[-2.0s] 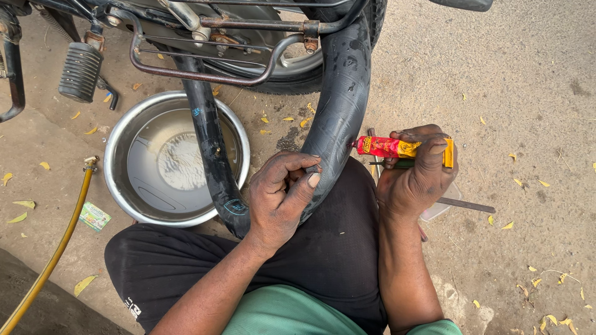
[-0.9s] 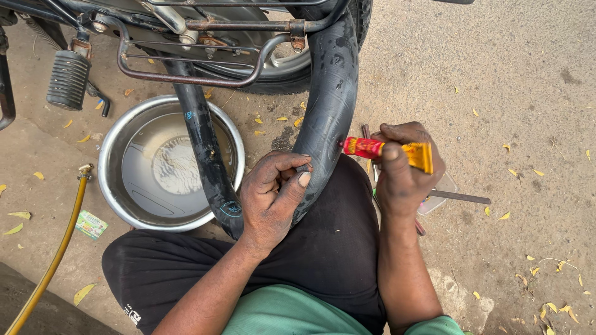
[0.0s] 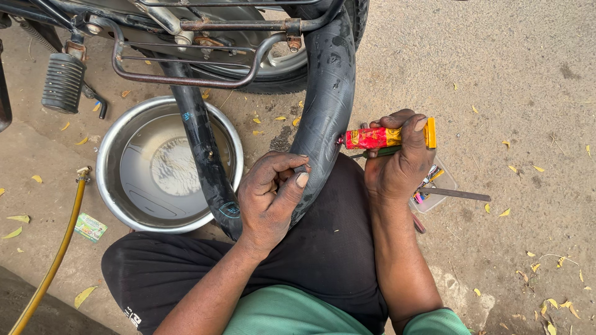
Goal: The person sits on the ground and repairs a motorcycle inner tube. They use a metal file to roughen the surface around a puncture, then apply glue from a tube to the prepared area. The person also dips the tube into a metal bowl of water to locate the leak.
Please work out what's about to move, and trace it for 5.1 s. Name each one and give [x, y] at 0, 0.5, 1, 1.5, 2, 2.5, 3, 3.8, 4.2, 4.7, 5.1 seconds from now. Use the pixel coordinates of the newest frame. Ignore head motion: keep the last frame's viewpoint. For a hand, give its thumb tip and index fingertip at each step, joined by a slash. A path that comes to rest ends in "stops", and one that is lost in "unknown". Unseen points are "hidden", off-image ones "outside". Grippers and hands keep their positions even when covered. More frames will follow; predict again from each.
red and yellow glue tube: [386, 138] [386, 140] [384, 141] [406, 174] [363, 198] [330, 228] [336, 225] [335, 227] [335, 227] [333, 228] [337, 224]
green-handled pointed tool: [385, 151] [385, 154] [383, 154] [391, 197] [355, 225] hidden hidden hidden hidden hidden hidden
small black glue cap: [302, 168] [302, 168] [300, 168] [312, 180] [312, 198] [305, 192] stops
left hand: [306, 175]/[305, 163] [307, 174]/[304, 162] [304, 174]/[301, 161] [319, 190]/[313, 173] [342, 221]/[317, 178] [317, 213]/[313, 179] [317, 212]/[313, 179] [315, 216]/[312, 182] [315, 217]/[309, 181] [310, 217]/[301, 183] [316, 216]/[308, 184]
right hand: [425, 120]/[400, 125] [424, 127]/[398, 126] [416, 132]/[394, 133] [451, 168]/[414, 156] [396, 196]/[363, 183] [352, 170]/[353, 146] [350, 167]/[349, 145] [339, 177]/[343, 151] [343, 176]/[350, 148] [344, 184]/[351, 155] [351, 189]/[355, 164]

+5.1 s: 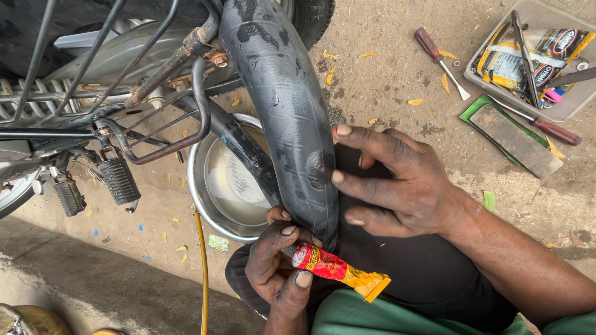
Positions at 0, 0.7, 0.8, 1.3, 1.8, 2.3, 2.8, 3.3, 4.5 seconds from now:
red and yellow glue tube: [342, 271] [336, 249] [336, 255] [337, 278] [584, 52] [524, 87] hidden hidden hidden
black rubber inner tube: [303, 163] [303, 163] [303, 163] [303, 163] [303, 163] [310, 155] [266, 152] [257, 170] [274, 133]
small black glue cap: [290, 250] [280, 259] [273, 268] [249, 307] outside hidden hidden hidden hidden
left hand: [308, 274]/[293, 231] [302, 278]/[277, 238] [294, 294]/[274, 251] [243, 333]/[257, 285] [282, 257]/[261, 214] [320, 276]/[285, 217] [315, 273]/[240, 191] [267, 251]/[256, 171] [295, 250]/[251, 178]
right hand: [347, 217]/[341, 182] [329, 286]/[315, 258] [330, 292]/[312, 268] [322, 328]/[307, 284] [546, 90]/[558, 75] [522, 104]/[531, 87] [406, 80]/[408, 75] [223, 148]/[260, 124] [367, 61]/[342, 54]

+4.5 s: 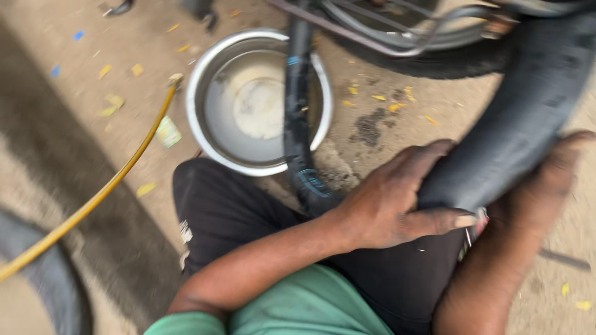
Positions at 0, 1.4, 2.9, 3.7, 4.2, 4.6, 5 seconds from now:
black rubber inner tube: [503, 135] [473, 190] [473, 190] [473, 190] [489, 176] [530, 237] [550, 301]
yellow air hose with metal nozzle: [128, 166] [138, 211] [115, 230] [175, 180] [214, 157] [302, 111] [297, 107]
green-handled pointed tool: hidden hidden [286, 240] hidden hidden [287, 248] [300, 156]
left hand: [461, 225]/[448, 144] [130, 229]/[126, 211] [307, 109]/[307, 103] [309, 116]/[307, 107] [309, 120]/[309, 108] [302, 123]/[298, 109] [294, 121]/[289, 107]
right hand: [579, 155]/[533, 130] [232, 250]/[234, 242] [275, 210]/[283, 206] [279, 208]/[290, 206] [280, 207]/[277, 212] [281, 214]/[276, 216] [303, 127]/[280, 128]

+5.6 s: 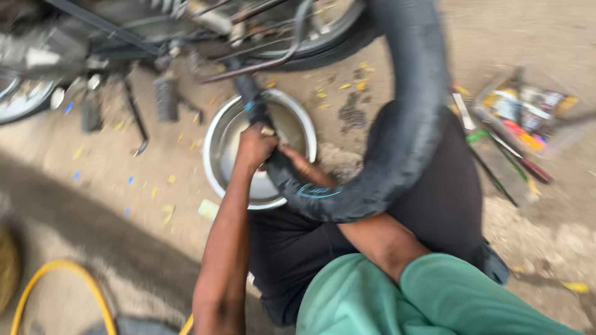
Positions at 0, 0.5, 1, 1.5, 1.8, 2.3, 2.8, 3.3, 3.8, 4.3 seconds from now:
black rubber inner tube: [414, 126] [423, 124] [416, 128] [394, 142] [395, 136] [384, 132] [384, 135] [392, 133] [365, 129] [375, 83]
yellow air hose with metal nozzle: [266, 133] [190, 317] [210, 268] [283, 138] [281, 141] [278, 141] [280, 142] [259, 157] [289, 258] [289, 258]
left hand: [273, 138]/[269, 131] [273, 140]/[268, 133] [272, 139]/[268, 136] [280, 138]/[276, 137] [283, 141]/[277, 140] [281, 143]/[276, 140] [281, 144]/[276, 142] [271, 159]/[264, 152] [337, 186]/[311, 140] [412, 120]/[374, 46]
right hand: [277, 148]/[267, 155] [280, 144]/[282, 149] [282, 143]/[282, 149] [287, 145]/[297, 144] [287, 147]/[295, 149] [287, 147]/[297, 152] [287, 148]/[296, 155] [295, 146]/[292, 159] [286, 146]/[301, 146] [305, 140]/[299, 132]

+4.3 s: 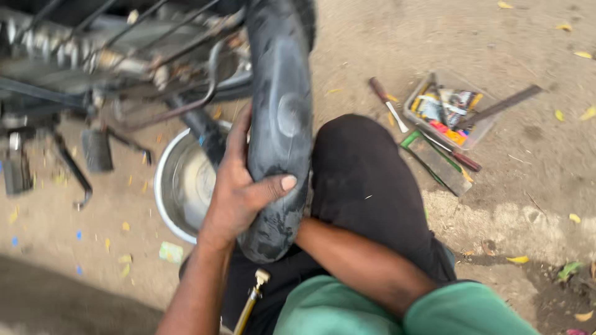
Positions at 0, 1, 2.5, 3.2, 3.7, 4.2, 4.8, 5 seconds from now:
red and yellow glue tube: [449, 133] [449, 133] [431, 118] [357, 198] [374, 133] [366, 125] [366, 118] [374, 110]
black rubber inner tube: [281, 126] [288, 144] [285, 142] [276, 146] stops
green-handled pointed tool: hidden [322, 189] hidden [359, 223] [357, 163] [354, 157] [355, 148] [361, 146]
small black glue cap: hidden hidden [433, 90] [298, 208] [256, 194] [261, 195] stops
left hand: [297, 183]/[258, 102] [296, 212]/[258, 139] [297, 212]/[270, 174] [289, 214]/[288, 201] [255, 194]/[255, 187] [260, 197]/[261, 189] stops
right hand: [235, 185]/[229, 175] [319, 181]/[313, 151] [429, 113]/[437, 110] [395, 204]/[346, 184] [367, 140]/[362, 118] [356, 126]/[351, 114] [358, 122]/[353, 113] [376, 112]/[360, 107]

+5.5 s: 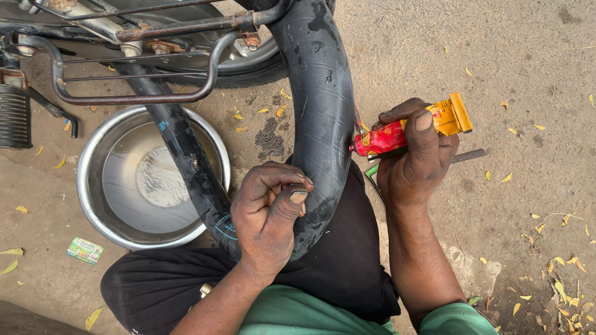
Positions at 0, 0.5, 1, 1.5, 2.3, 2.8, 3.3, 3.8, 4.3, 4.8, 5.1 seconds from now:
red and yellow glue tube: [410, 130] [410, 126] [405, 139] [408, 130] [422, 133] [408, 133] [399, 145] [415, 183] [379, 206] [349, 234] [352, 235]
green-handled pointed tool: [393, 154] [391, 151] [387, 152] [384, 153] [403, 153] [394, 151] [392, 157] [397, 209] [368, 233] hidden hidden
small black glue cap: [298, 189] [299, 188] [297, 188] [297, 186] [297, 186] [296, 186] [296, 184] [308, 195] [320, 207] [314, 214] [326, 229]
left hand: [300, 190]/[297, 182] [302, 191]/[299, 183] [300, 191]/[298, 183] [301, 190]/[297, 181] [299, 189]/[297, 181] [299, 189]/[297, 181] [299, 187]/[298, 180] [321, 205]/[317, 188] [330, 217]/[320, 194] [326, 232]/[311, 194] [337, 242]/[325, 207]
right hand: [426, 118]/[397, 121] [422, 114]/[396, 117] [415, 127]/[388, 126] [425, 123]/[397, 118] [472, 112]/[420, 125] [453, 112]/[413, 120] [434, 132]/[398, 137] [461, 174]/[420, 169] [418, 207]/[383, 196] [381, 185]/[379, 154] [363, 178]/[353, 151]

